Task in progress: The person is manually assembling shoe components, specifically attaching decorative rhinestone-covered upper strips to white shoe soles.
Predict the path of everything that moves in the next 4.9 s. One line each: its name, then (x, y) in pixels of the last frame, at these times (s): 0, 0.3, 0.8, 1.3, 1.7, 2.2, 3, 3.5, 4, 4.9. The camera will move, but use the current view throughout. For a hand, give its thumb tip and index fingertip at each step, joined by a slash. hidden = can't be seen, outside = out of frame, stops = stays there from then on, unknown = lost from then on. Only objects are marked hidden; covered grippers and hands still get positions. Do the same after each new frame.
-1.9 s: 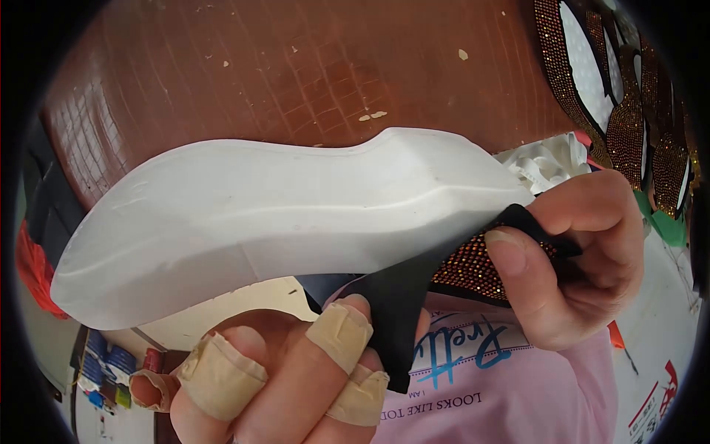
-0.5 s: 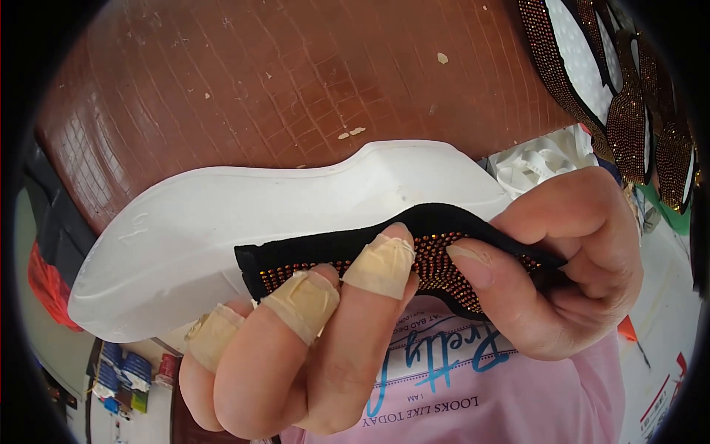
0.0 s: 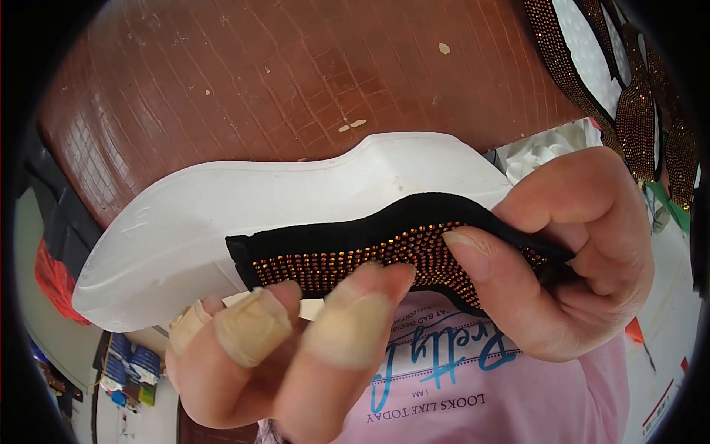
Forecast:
white shoe sole: (300, 205) (305, 204) (305, 204) (284, 207) (232, 259) (205, 204) (203, 217) (218, 241) (291, 243) (296, 220)
black rhinestone strip: (394, 253) (393, 251) (426, 251) (409, 246) (428, 245) (378, 206) (373, 212) (407, 244) (406, 293) (431, 309)
left hand: (371, 266)/(355, 249) (369, 262)/(376, 254) (326, 219)/(339, 228) (326, 229)/(318, 286) (332, 257)/(302, 364) (342, 282)/(246, 268) (363, 261)/(360, 215) (358, 318)/(328, 332) (324, 256)/(323, 348) (360, 276)/(343, 380)
right hand: (491, 232)/(535, 171) (506, 208)/(541, 135) (485, 205)/(513, 106) (498, 231)/(503, 124) (520, 218)/(545, 134) (483, 160)/(483, 65) (462, 176)/(470, 110) (492, 210)/(483, 108) (466, 307)/(522, 182) (519, 285)/(559, 157)

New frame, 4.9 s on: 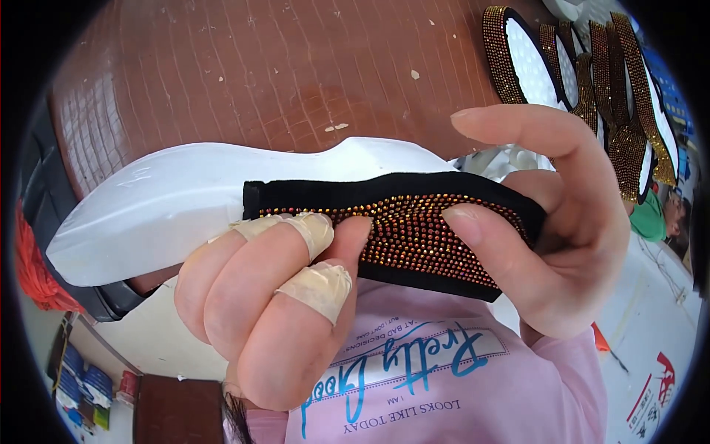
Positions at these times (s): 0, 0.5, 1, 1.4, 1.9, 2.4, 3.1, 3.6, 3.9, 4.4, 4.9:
white shoe sole: (283, 170) (310, 153) (279, 125) (295, 109) (293, 116) (288, 144) (290, 139) (290, 147) (291, 147) (293, 136) (269, 139)
black rhinestone strip: (394, 231) (417, 204) (361, 168) (384, 153) (377, 156) (377, 187) (383, 218) (385, 194) (382, 186) (386, 182) (387, 188)
left hand: (330, 225)/(326, 268) (346, 210)/(358, 224) (302, 178)/(302, 190) (323, 183)/(366, 174) (321, 189)/(343, 110) (309, 198)/(307, 148) (305, 195)/(284, 160) (323, 204)/(300, 208) (320, 208)/(315, 207) (315, 193)/(330, 172) (328, 197)/(331, 133)
right hand: (465, 220)/(476, 117) (468, 195)/(465, 100) (426, 169)/(411, 74) (431, 164)/(415, 63) (430, 178)/(412, 74) (419, 200)/(409, 88) (402, 253)/(403, 111) (441, 189)/(446, 69) (432, 191)/(419, 80) (434, 184)/(421, 75) (439, 182)/(440, 74)

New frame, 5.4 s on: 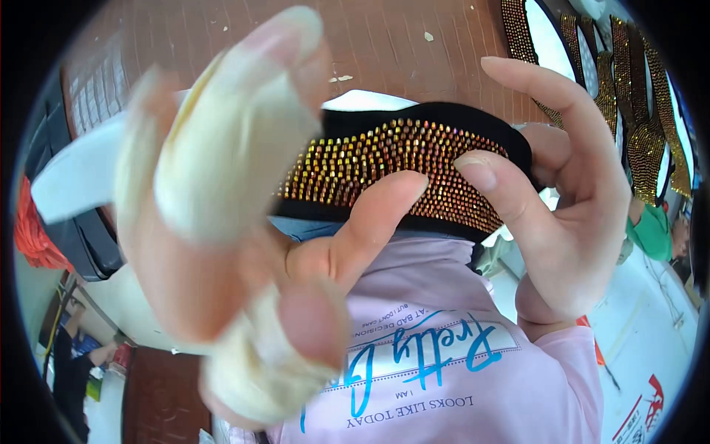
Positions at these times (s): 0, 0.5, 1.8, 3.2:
white shoe sole: (100, 166) (223, 129) (225, 133) hidden
black rhinestone strip: (383, 161) (354, 155) (365, 158) hidden
left hand: (334, 228)/(168, 289) (350, 233)/(317, 183) (355, 211)/(324, 156) unknown
right hand: (476, 166)/(491, 68) (472, 169)/(486, 97) (446, 156)/(424, 92) unknown

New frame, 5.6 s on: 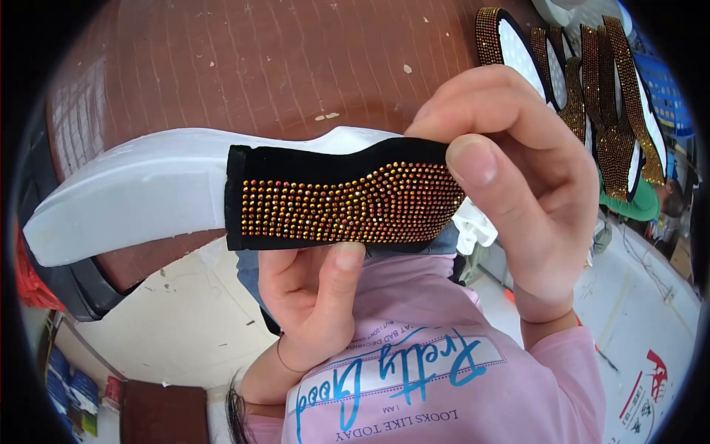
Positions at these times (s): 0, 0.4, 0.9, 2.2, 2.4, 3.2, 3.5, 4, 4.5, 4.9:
white shoe sole: (213, 183) (218, 183) (215, 174) (209, 176) (209, 174) (193, 185) (200, 181) (204, 178) (207, 184) (244, 185)
black rhinestone strip: (355, 200) (351, 213) (357, 197) (351, 207) (354, 200) (305, 207) (319, 202) (328, 200) (330, 206) (342, 226)
left hand: (355, 258)/(306, 197) (357, 261)/(311, 201) (360, 256)/(312, 194) (348, 262)/(302, 197) (347, 261)/(300, 196) (326, 261)/(295, 208) (342, 247)/(308, 198) (341, 243)/(310, 202) (342, 252)/(303, 202) (338, 270)/(294, 223)
right hand: (444, 176)/(437, 159) (432, 188)/(419, 173) (427, 166)/(397, 113) (406, 210)/(391, 150) (407, 206)/(394, 131) (362, 214)/(337, 166) (374, 206)/(348, 165) (389, 202)/(365, 146) (378, 215)/(343, 134) (373, 232)/(360, 130)

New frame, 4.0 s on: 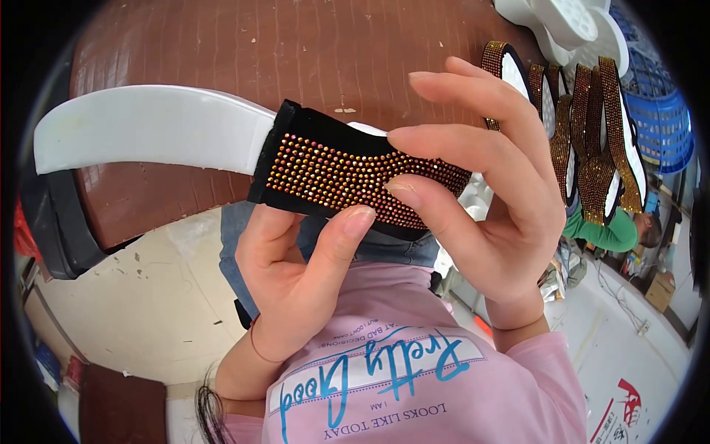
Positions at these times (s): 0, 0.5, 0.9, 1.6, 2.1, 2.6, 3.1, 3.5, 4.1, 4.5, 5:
white shoe sole: (242, 133) (244, 140) (278, 151) (269, 168) (254, 135) (242, 121) (294, 101) (297, 108) (277, 128) (267, 126) (268, 121)
black rhinestone strip: (361, 178) (363, 182) (372, 202) (354, 204) (358, 172) (337, 176) (388, 156) (405, 170) (378, 178) (363, 179) (358, 167)
left hand: (362, 222)/(342, 177) (361, 232)/(334, 177) (356, 247)/(320, 196) (356, 254)/(314, 207) (369, 222)/(336, 194) (335, 223)/(297, 205) (371, 194)/(349, 181) (386, 191)/(369, 189) (346, 198)/(302, 186) (333, 209)/(293, 203) (321, 190)/(287, 187)
right hand: (413, 189)/(409, 134) (407, 196)/(396, 118) (400, 210)/(409, 119) (401, 185)/(399, 136) (383, 135)/(352, 119) (341, 112)/(308, 104) (391, 118)/(382, 95) (401, 131)/(402, 115) (394, 136)/(364, 98) (385, 135)/(350, 113) (371, 117)/(351, 97)

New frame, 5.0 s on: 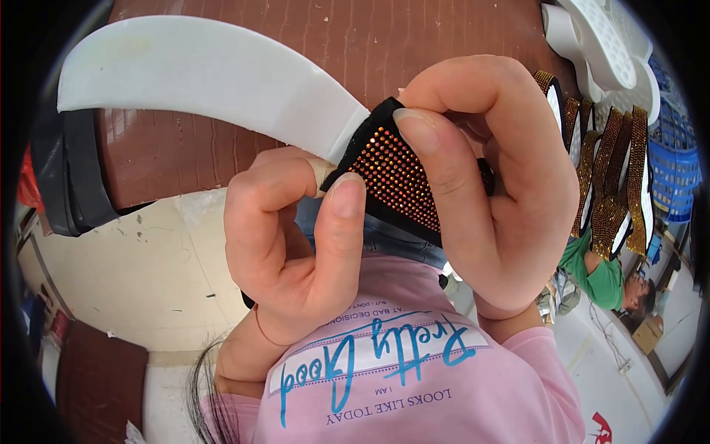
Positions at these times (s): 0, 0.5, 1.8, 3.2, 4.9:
left hand: (355, 193)/(322, 184) (352, 197)/(323, 189) (313, 183)/(304, 141) (293, 197)/(293, 158) (336, 191)/(283, 148)
right hand: (421, 129)/(407, 106) (407, 139)/(394, 109) (389, 98)/(367, 73) (394, 163)/(357, 109) (409, 116)/(375, 62)

